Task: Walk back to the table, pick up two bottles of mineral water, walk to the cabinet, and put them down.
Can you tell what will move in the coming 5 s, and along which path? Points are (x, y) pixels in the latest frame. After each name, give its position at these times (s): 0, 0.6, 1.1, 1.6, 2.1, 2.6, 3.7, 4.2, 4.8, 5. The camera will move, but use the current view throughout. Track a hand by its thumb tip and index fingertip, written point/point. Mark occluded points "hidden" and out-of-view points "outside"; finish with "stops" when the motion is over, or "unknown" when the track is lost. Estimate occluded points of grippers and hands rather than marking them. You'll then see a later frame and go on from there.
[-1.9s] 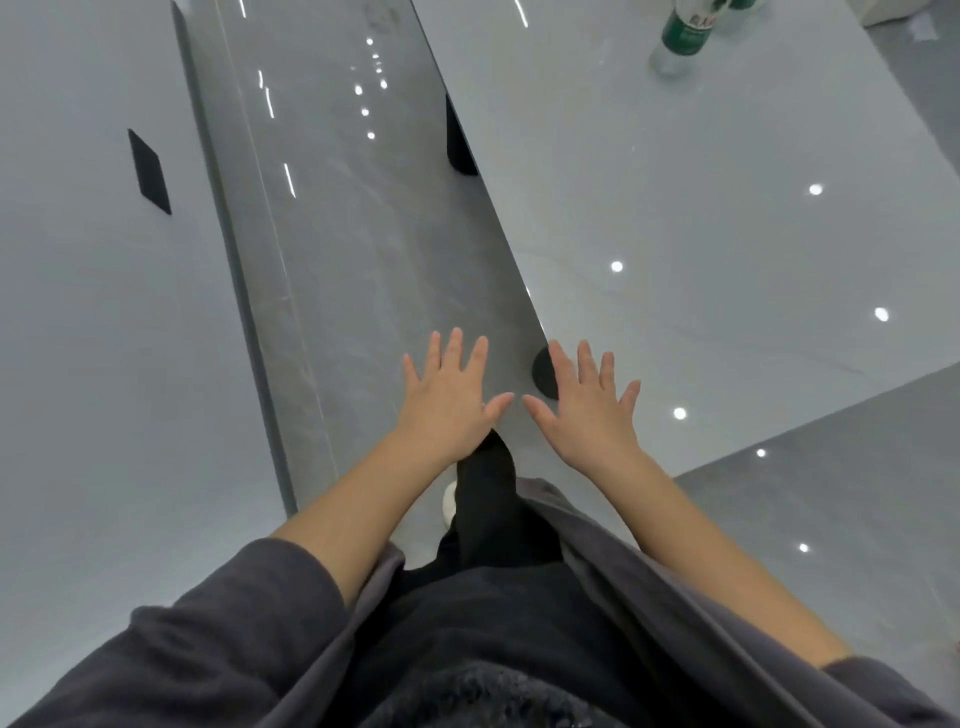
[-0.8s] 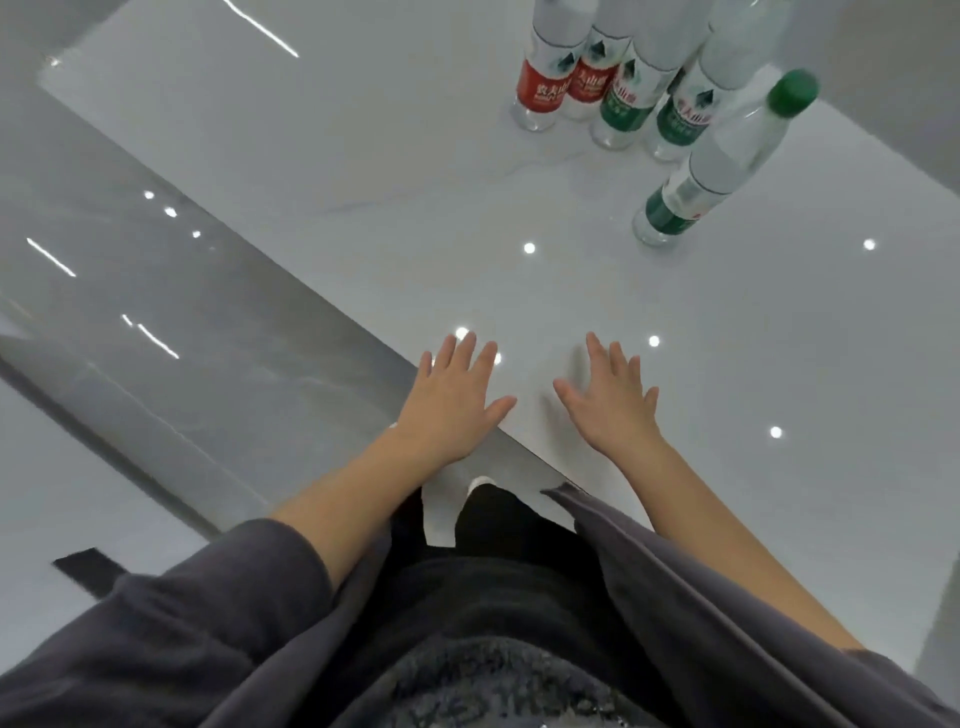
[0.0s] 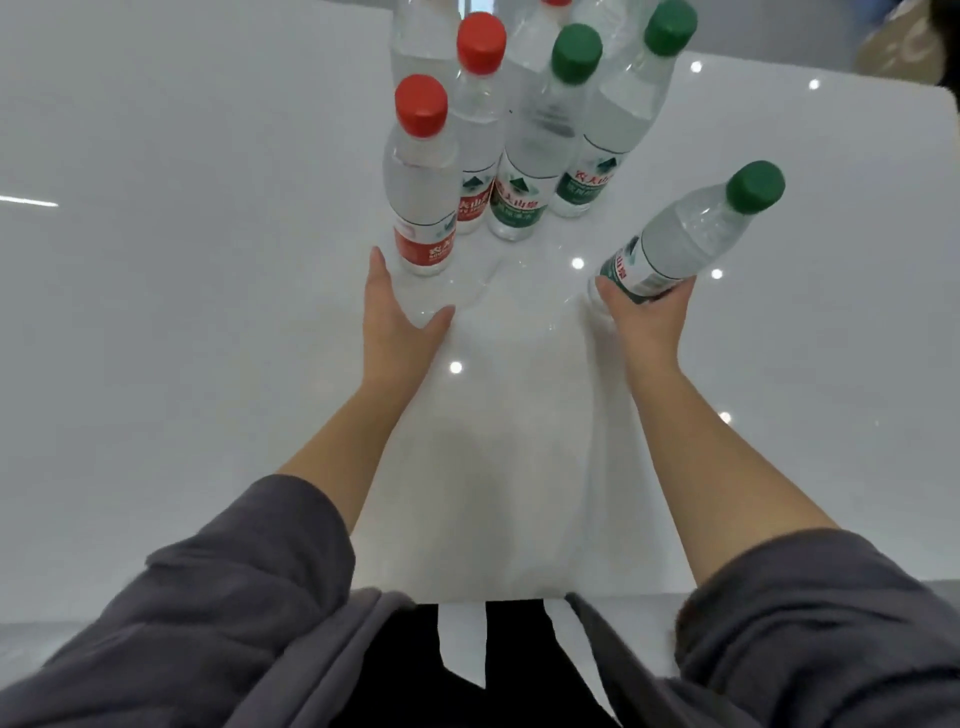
green-capped water bottle: (679, 242) (656, 335) (688, 491) outside hidden hidden hidden hidden hidden hidden
red-capped water bottle: (423, 183) (455, 262) (588, 412) outside hidden hidden hidden hidden hidden hidden
left hand: (449, 308)/(373, 254) (477, 314)/(443, 268) (580, 464)/(566, 417) outside outside unknown
right hand: (598, 284)/(659, 257) (579, 355)/(605, 339) (611, 485)/(645, 470) outside unknown

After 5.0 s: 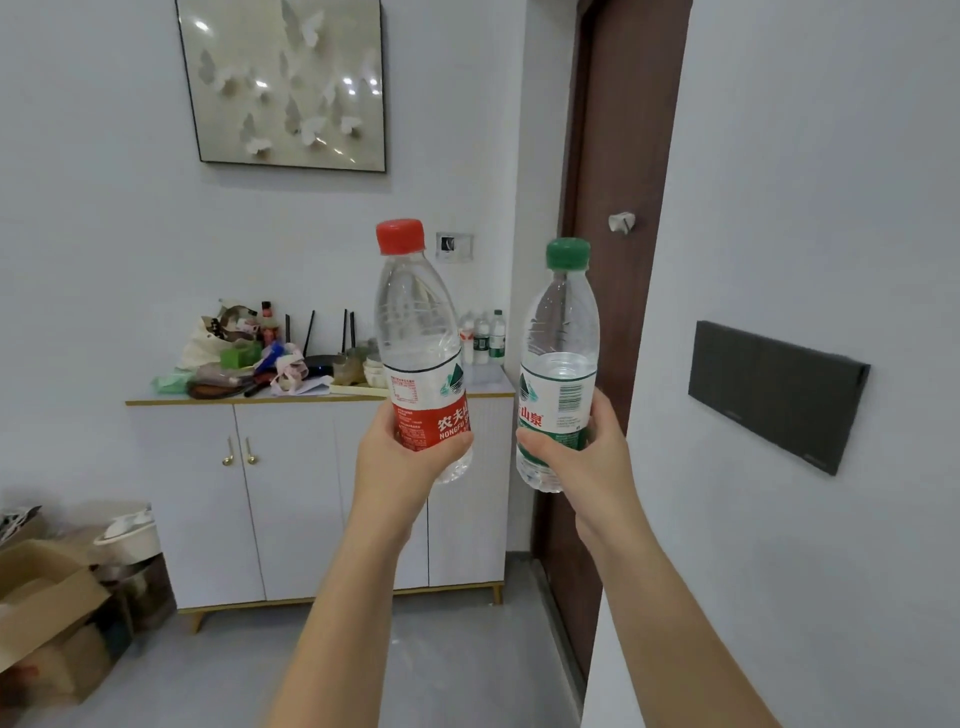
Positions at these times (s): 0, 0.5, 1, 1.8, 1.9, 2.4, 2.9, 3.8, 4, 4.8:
green-capped water bottle: (558, 368) (496, 326) (494, 312) (495, 312) (493, 315) (493, 335) stops
red-capped water bottle: (422, 353) (425, 322) (447, 314) (460, 316) (462, 321) (471, 341) (477, 342) (483, 334) stops
left hand: (473, 439)/(433, 393) (449, 384)/(425, 350) (460, 358)/(445, 337) (473, 347)/(461, 336) (475, 350)/(465, 340) (480, 371)/(472, 362) (483, 372)/(475, 363) (489, 361)/(478, 355) (488, 360)/(479, 354) (487, 381)/(468, 375)
right hand: (514, 436)/(557, 384) (479, 380)/(504, 343) (481, 352)/(501, 326) (488, 346)/(503, 328) (486, 348)/(501, 331) (490, 369)/(500, 356) (491, 369)/(502, 358) (497, 361)/(505, 360) (498, 360)/(505, 360) (495, 383)/(501, 370)

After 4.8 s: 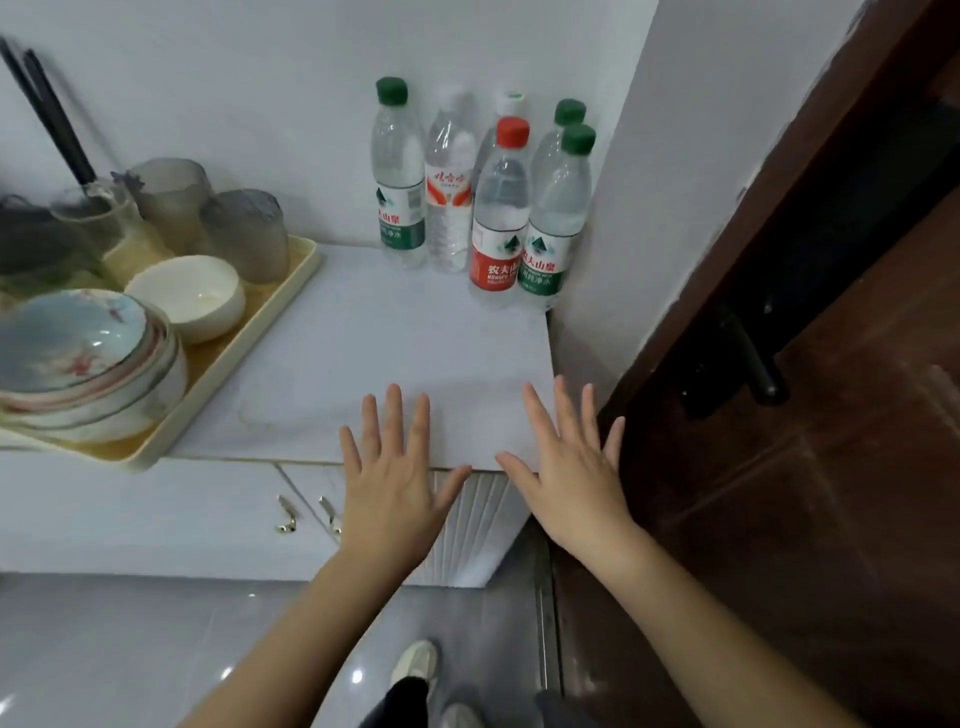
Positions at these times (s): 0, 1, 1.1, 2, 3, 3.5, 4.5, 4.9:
left hand: (470, 457)/(416, 390) outside outside outside unknown
right hand: (500, 445)/(532, 377) outside/(335, 707) outside outside unknown

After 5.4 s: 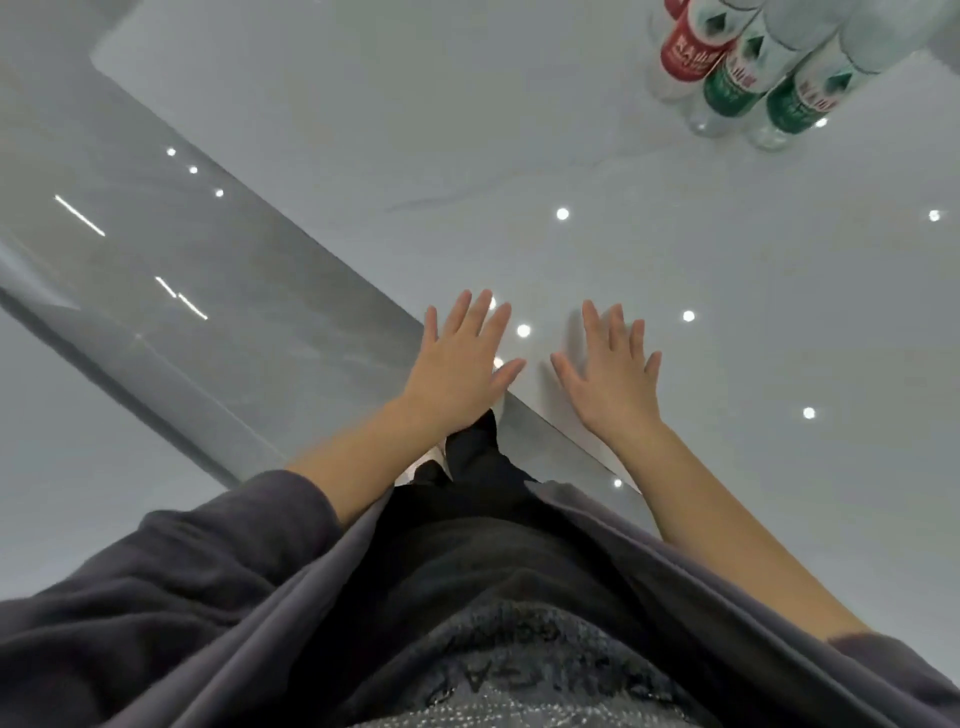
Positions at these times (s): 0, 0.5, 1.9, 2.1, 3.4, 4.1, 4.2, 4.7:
red-capped water bottle: (703, 35) (703, 35) (666, 150) (644, 223) hidden hidden hidden hidden
green-capped water bottle: (762, 56) (762, 56) (713, 188) (684, 270) hidden hidden hidden hidden
left hand: (517, 354)/(500, 299) (582, 203)/(583, 157) (633, 174)/(654, 131) (609, 244)/(626, 211) outside unknown
right hand: (559, 351)/(591, 302) (633, 219)/(694, 194) (640, 179)/(687, 187) (618, 253)/(655, 261) outside unknown

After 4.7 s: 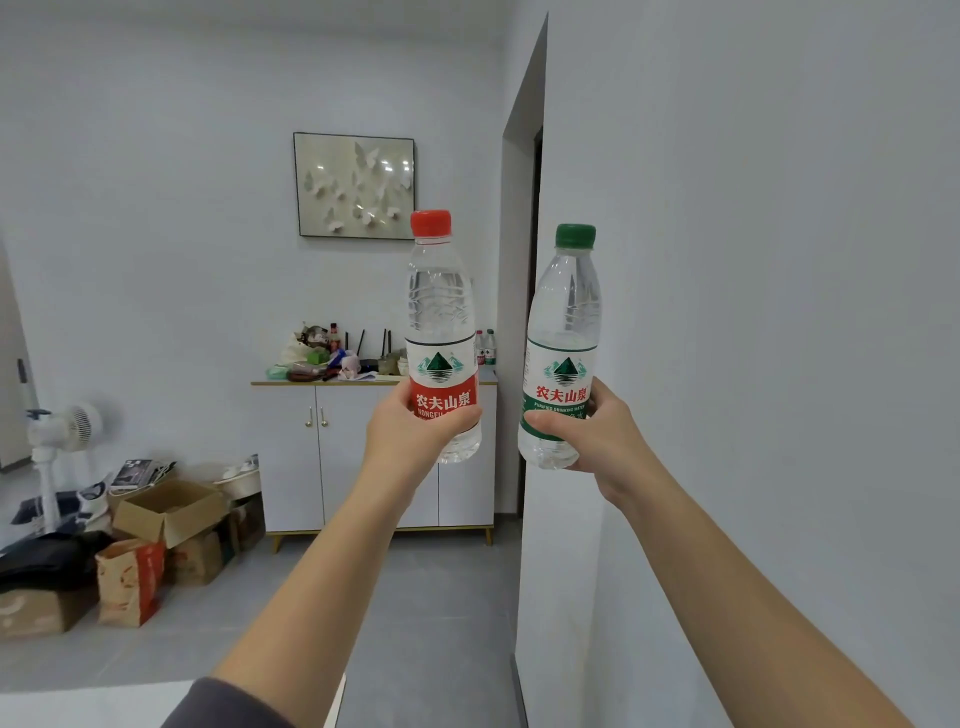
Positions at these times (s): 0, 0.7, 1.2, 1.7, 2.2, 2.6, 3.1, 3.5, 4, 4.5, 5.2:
red-capped water bottle: (441, 336) (450, 341) (456, 326) (436, 328) (425, 316) (430, 321) (442, 315) (452, 318) (459, 321) (457, 344) (456, 346)
green-capped water bottle: (561, 348) (527, 352) (515, 328) (492, 323) (475, 319) (471, 321) (476, 313) (480, 319) (478, 324) (471, 344) (468, 345)
left hand: (481, 410)/(448, 375) (476, 396)/(453, 372) (474, 367)/(454, 352) (454, 358)/(440, 347) (439, 342)/(428, 333) (442, 344)/(431, 336) (452, 334)/(442, 328) (461, 337)/(452, 332) (467, 337)/(460, 334) (463, 363)/(457, 360) (462, 366)/(454, 361)
right hand: (523, 416)/(548, 380) (501, 401)/(521, 374) (495, 367)/(512, 346) (476, 354)/(490, 339) (464, 345)/(476, 332) (462, 346)/(472, 334) (467, 335)/(475, 324) (472, 340)/(480, 331) (472, 343)/(480, 337) (467, 366)/(474, 359) (464, 366)/(473, 361)

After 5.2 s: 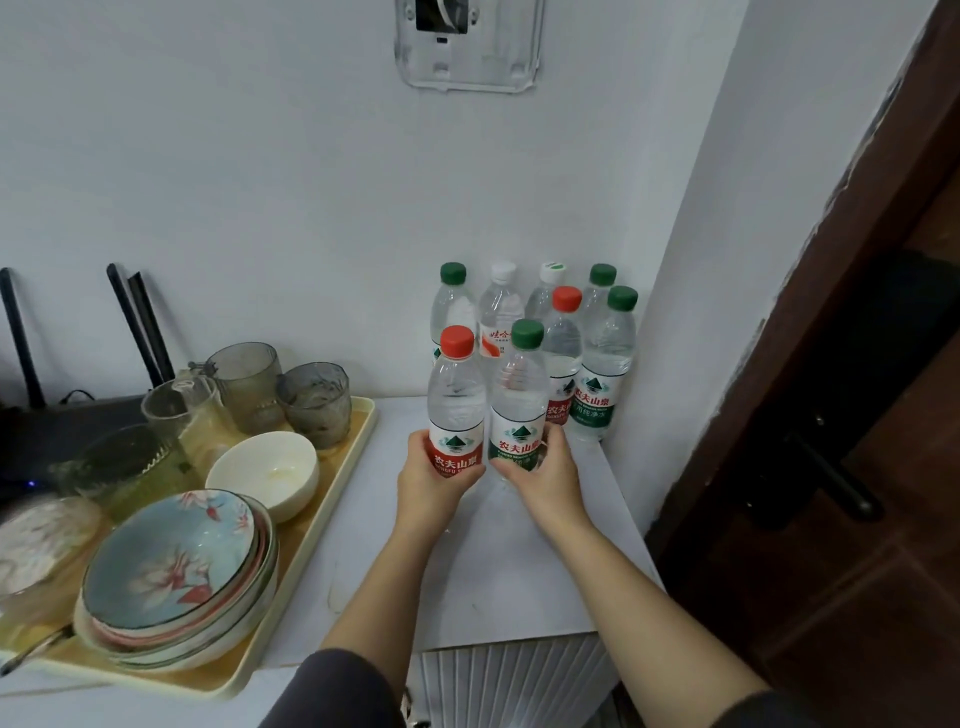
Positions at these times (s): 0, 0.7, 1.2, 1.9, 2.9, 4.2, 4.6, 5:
red-capped water bottle: (456, 407) (453, 363) (452, 363) (470, 378) hidden hidden hidden hidden
green-capped water bottle: (519, 402) (505, 361) (503, 359) (515, 370) hidden hidden hidden hidden
left hand: (482, 469)/(445, 437) (476, 422)/(446, 405) (474, 423)/(445, 404) (528, 626)/(452, 569) outside unknown
right hand: (491, 463)/(526, 428) (492, 427)/(516, 442) (494, 423)/(513, 436) (544, 617)/(543, 533) outside unknown

